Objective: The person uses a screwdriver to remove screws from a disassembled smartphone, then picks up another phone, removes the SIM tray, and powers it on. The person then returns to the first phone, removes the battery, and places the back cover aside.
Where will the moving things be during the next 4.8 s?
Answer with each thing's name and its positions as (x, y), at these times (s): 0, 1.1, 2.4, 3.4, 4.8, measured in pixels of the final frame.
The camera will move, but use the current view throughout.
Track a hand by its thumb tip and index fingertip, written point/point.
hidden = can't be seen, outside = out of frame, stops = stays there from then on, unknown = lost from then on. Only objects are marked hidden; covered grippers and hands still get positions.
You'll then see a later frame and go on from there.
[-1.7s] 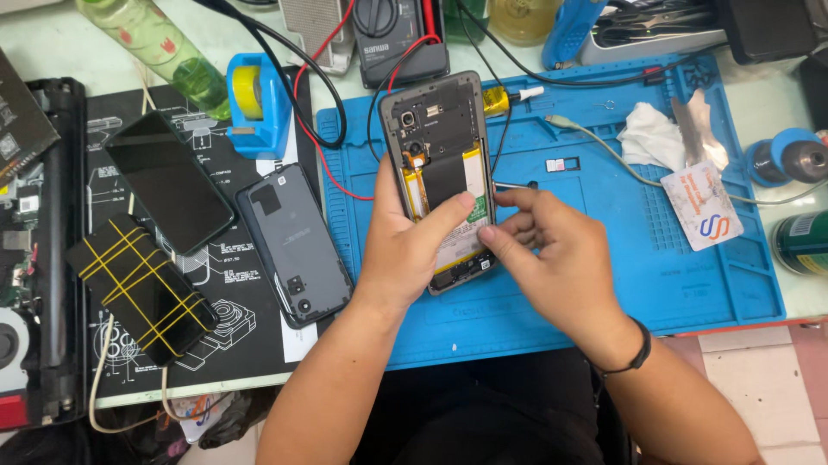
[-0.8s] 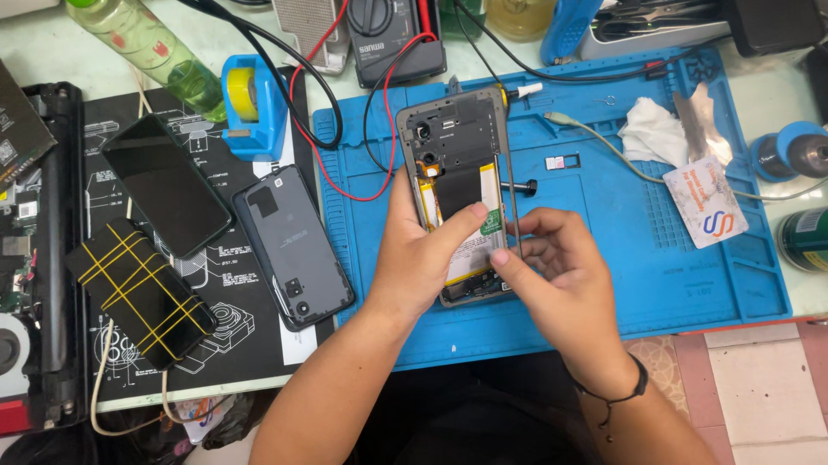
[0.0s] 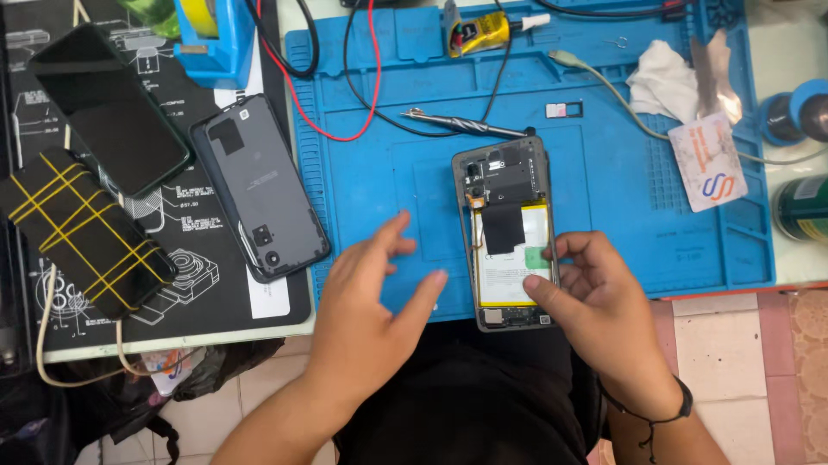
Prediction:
black OPPO smartphone with exposed battery: (507, 234) (529, 227) (539, 226) (518, 236) (517, 235)
gray phone midframe with orange flex cable: (506, 230) (519, 228) (531, 224) (455, 227) (228, 182)
left hand: (441, 288)/(411, 222) (442, 356)/(490, 318) (231, 391)/(229, 383) (476, 245)/(439, 175) (220, 200)/(185, 133)
right hand: (533, 278)/(549, 250) (547, 272)/(563, 245) (561, 275)/(582, 243) (508, 218)/(506, 199) (557, 247)/(567, 222)

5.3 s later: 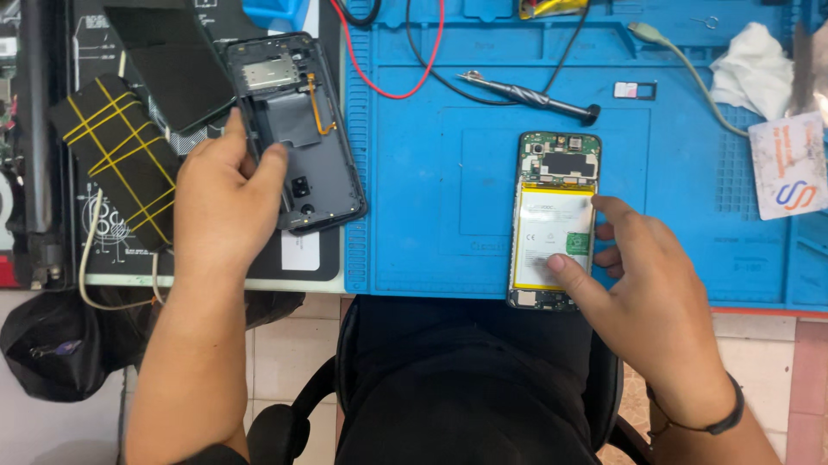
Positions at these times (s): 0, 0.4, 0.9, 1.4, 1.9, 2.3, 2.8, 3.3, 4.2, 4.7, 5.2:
black OPPO smartphone with exposed battery: (555, 221) (557, 217) (541, 219) (513, 205) (517, 214) (515, 217) (505, 211) (505, 217) (507, 214) (512, 185) (521, 189)
left hand: (280, 155)/(246, 107) (309, 198)/(253, 144) (508, 225)/(528, 186) (485, 230)/(528, 185) (487, 247)/(530, 201) (487, 251)/(532, 203) (476, 240)/(529, 199) (474, 243)/(527, 204) (467, 249)/(523, 196) (521, 284)/(504, 173) (536, 273)/(516, 173)
right hand: (550, 264)/(598, 201) (499, 289)/(589, 192) (514, 296)/(609, 182) (549, 207)/(569, 189) (555, 204)/(568, 188) (556, 209)/(574, 190) (560, 203)/(587, 165) (548, 193)/(545, 182) (556, 186)/(537, 161) (560, 239)/(580, 194) (546, 234)/(564, 204)

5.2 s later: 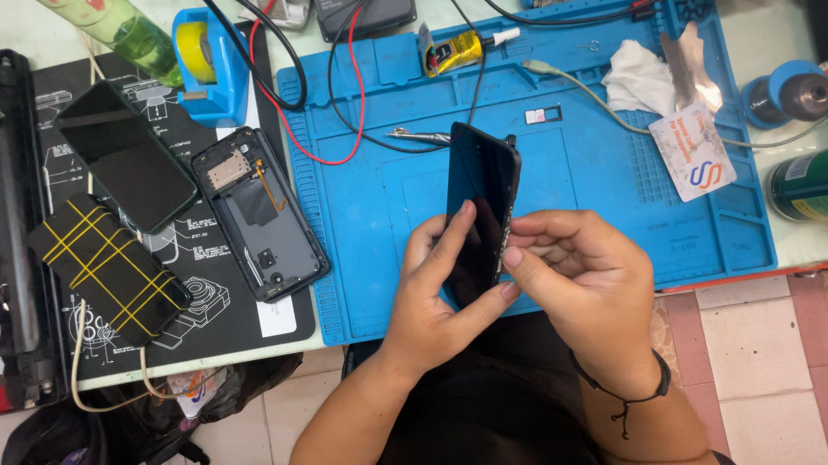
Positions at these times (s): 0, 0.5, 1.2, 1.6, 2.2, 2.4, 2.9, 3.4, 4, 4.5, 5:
black OPPO smartphone with exposed battery: (481, 217) (481, 219) (479, 220) (478, 220) (481, 220) (480, 222) (482, 223) (483, 222) (483, 223) (495, 214) (499, 211)
left hand: (514, 292)/(471, 204) (519, 298)/(474, 208) (520, 302)/(477, 211) (518, 302)/(476, 211) (521, 303)/(481, 212) (521, 303)/(481, 212) (520, 304)/(479, 213) (520, 305)/(478, 213) (524, 305)/(477, 212) (474, 257)/(460, 200) (468, 260)/(457, 201)
right hand: (513, 254)/(523, 223) (519, 255)/(529, 230) (519, 258)/(529, 232) (520, 258)/(530, 232) (523, 258)/(533, 232) (523, 259)/(533, 232) (523, 259)/(533, 233) (521, 260)/(531, 233) (519, 269)/(531, 230) (531, 238)/(532, 180) (527, 245)/(526, 183)

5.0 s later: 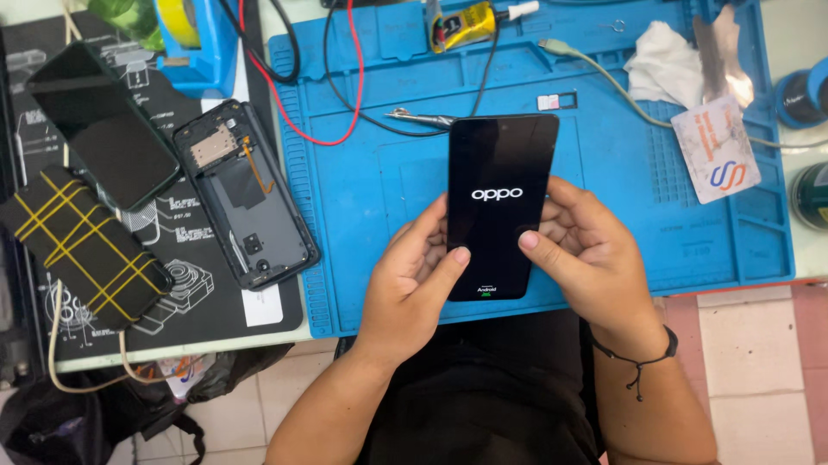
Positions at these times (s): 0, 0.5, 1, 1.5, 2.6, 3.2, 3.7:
black OPPO smartphone with exposed battery: (498, 208) (486, 224) (481, 238) (486, 249) stops
left hand: (464, 253)/(456, 190) (423, 259)/(385, 206) (434, 405)/(419, 367) (417, 330)/(405, 298) (402, 272)/(383, 250) (440, 278)/(413, 256) (368, 328)/(372, 294)
right hand: (526, 240)/(529, 175) (505, 238)/(504, 192) (495, 244)/(506, 198) (557, 231)/(562, 199) (555, 233)/(568, 212) (629, 221)/(639, 211) (625, 214)/(635, 202)

